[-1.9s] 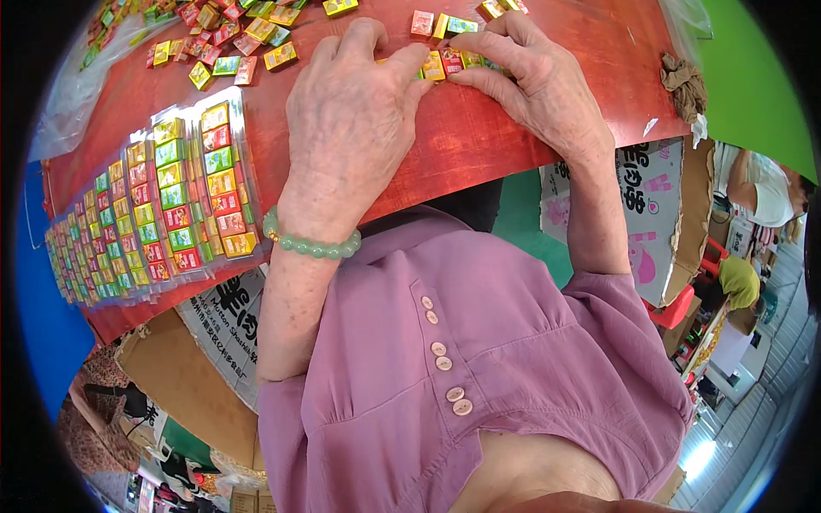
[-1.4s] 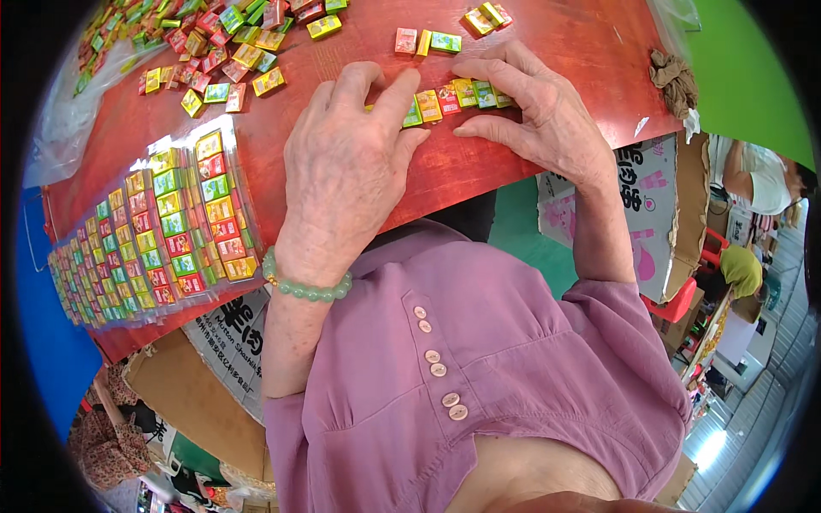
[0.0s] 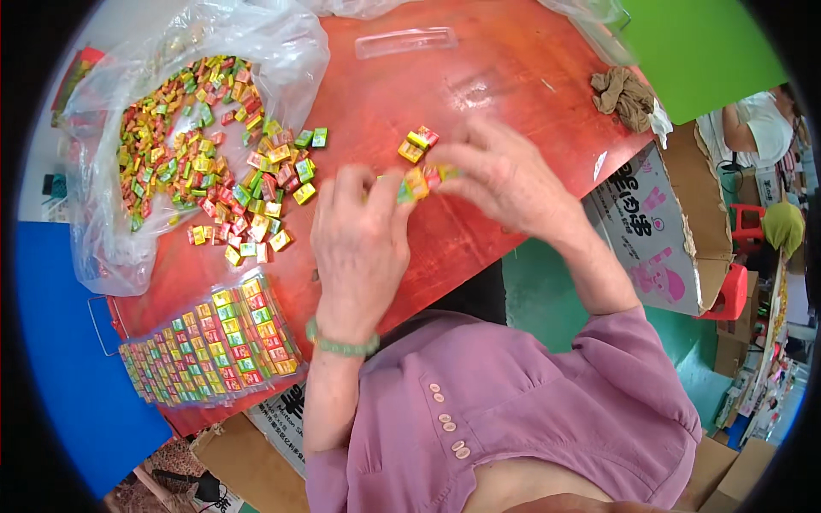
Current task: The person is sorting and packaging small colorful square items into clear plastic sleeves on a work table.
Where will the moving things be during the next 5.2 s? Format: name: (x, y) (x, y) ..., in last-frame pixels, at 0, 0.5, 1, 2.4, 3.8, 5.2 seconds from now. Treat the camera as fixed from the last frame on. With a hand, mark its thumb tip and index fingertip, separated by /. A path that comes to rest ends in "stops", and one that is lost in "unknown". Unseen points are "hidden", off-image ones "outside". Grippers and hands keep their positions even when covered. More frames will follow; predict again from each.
row of colorful candies: (417, 183) (403, 37) (402, 41) (395, 42) (404, 189) (260, 329)
clear plastic sleeve: (405, 42) (405, 42) (405, 42) (394, 40) (396, 196) (259, 330)
left hand: (400, 203)/(394, 176) (389, 47)/(381, 40) (379, 51)/(373, 46) (357, 44)/(354, 40) (384, 307)/(365, 280) (340, 380)/(338, 371)
right hand: (442, 188)/(436, 159) (413, 44)/(412, 31) (422, 44)/(420, 29) (435, 44)/(436, 41) (452, 199)/(423, 171) (288, 344)/(274, 309)

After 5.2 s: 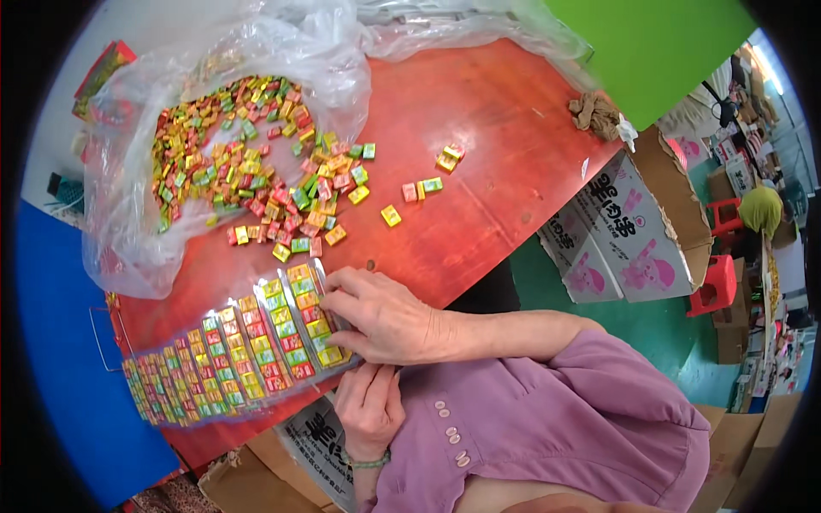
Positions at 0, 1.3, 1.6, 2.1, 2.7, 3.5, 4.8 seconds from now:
clear plastic sleeve: hidden (425, 23) (412, 27) (499, 126) (437, 262) (458, 254) (458, 254)
left hand: (387, 375)/(387, 363) (446, 321)/(442, 307) (442, 311)/(441, 301) (445, 303)/(441, 294) (399, 233)/(389, 209) (402, 206)/(399, 189) (416, 209)/(402, 197)
right hand: (336, 339)/(324, 301) (419, 49)/(420, 42) (420, 32)/(424, 29) (497, 126)/(506, 135) (462, 264)/(451, 246) (458, 159)/(446, 147) (449, 175)/(435, 159)

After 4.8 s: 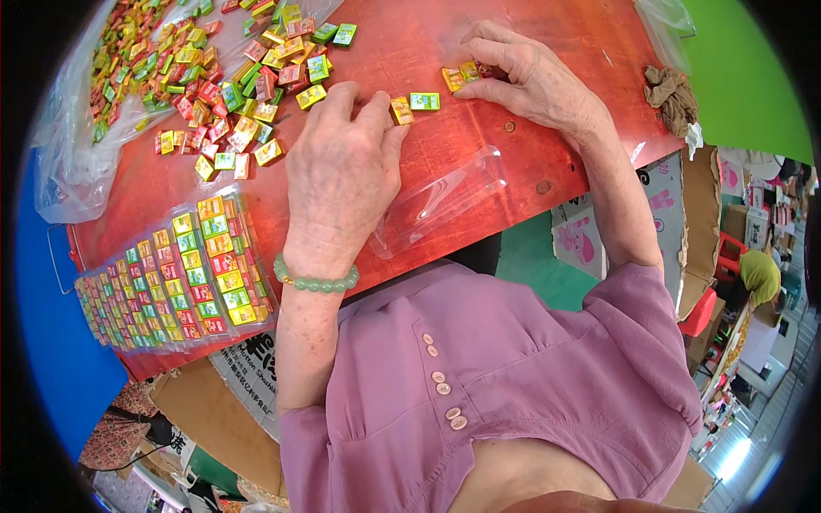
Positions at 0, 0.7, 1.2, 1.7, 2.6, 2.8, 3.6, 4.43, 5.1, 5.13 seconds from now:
clear plastic sleeve: (439, 200) (439, 200) (439, 200) (439, 200) (439, 200) (444, 216) (447, 204) (443, 205) (318, 234) (301, 239)
pink wrapped candy: hidden hidden (391, 115) hidden hidden hidden hidden (421, 214) hidden hidden
orange wrapped candy: (402, 110) (405, 100) (406, 105) (411, 108) (429, 213) (431, 211) (427, 209) (437, 209) (306, 265) (288, 272)
green wrapped candy: (425, 101) (425, 101) (429, 113) (428, 105) (443, 203) (445, 203) (445, 202) (456, 201) (316, 236) (299, 241)
cluster of orange, yellow and red candies: (470, 73) (465, 101) (462, 105) (453, 96) (468, 190) (470, 188) (472, 193) (483, 196) (317, 206) (295, 210)
left hand: (398, 128)/(383, 108) (404, 121)/(392, 98) (397, 133)/(389, 94) (409, 119)/(397, 105) (426, 239)/(413, 199) (429, 245)/(414, 197) (418, 251)/(407, 200) (414, 243)/(402, 200) (329, 290)/(284, 272) (310, 291)/(266, 277)
right hand: (463, 91)/(449, 64) (468, 126)/(450, 100) (448, 130)/(436, 87) (447, 113)/(439, 84) (466, 209)/(447, 178) (472, 212)/(452, 180) (471, 265)/(468, 169) (494, 181)/(499, 143) (335, 164)/(325, 137) (303, 168)/(293, 145)

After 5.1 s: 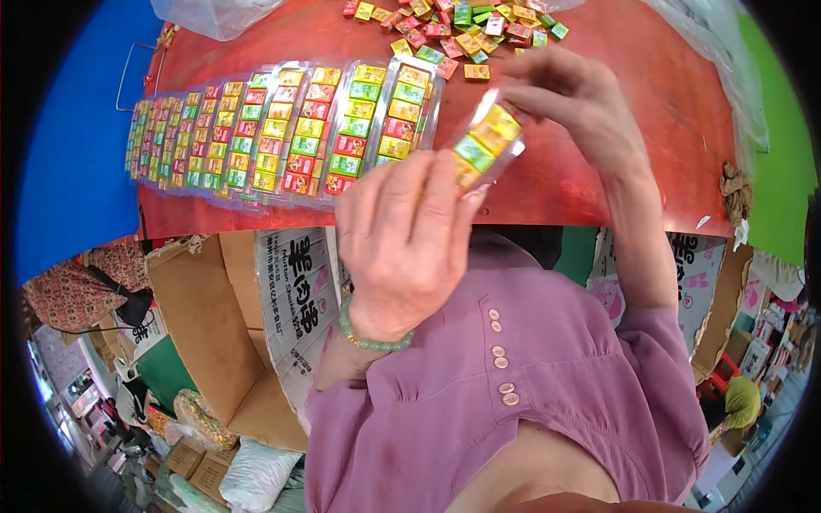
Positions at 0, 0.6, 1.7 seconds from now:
clear plastic sleeve: (475, 154) (419, 136) (439, 143)
orange wrapped candy: (462, 171) (410, 154) (423, 153)
green wrapped candy: (475, 154) (420, 137) (437, 131)
cluster of orange, yellow and red candies: (500, 123) (429, 99) (436, 97)
left hand: (471, 198)/(452, 159) (421, 181)/(394, 154) (433, 261)/(382, 221)
right hand: (511, 100)/(502, 80) (416, 67)/(407, 58) (402, 69)/(413, 62)

